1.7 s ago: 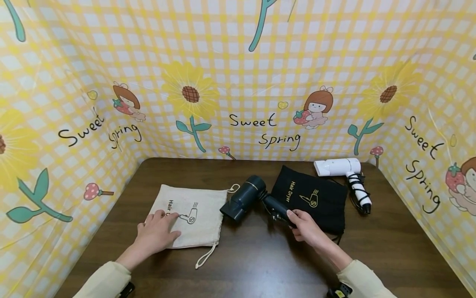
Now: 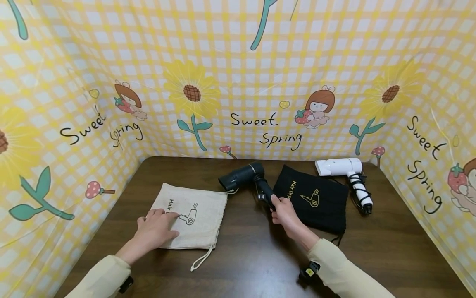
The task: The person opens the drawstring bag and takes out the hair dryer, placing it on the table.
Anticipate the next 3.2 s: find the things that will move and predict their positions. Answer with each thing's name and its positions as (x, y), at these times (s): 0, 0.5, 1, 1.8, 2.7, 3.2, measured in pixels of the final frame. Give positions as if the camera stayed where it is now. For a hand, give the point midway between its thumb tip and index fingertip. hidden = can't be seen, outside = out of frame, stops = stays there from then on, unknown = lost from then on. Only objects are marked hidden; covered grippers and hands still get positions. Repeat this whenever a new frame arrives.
right hand: (263, 198) (254, 192) (250, 191) (245, 199) (244, 206) (243, 208)

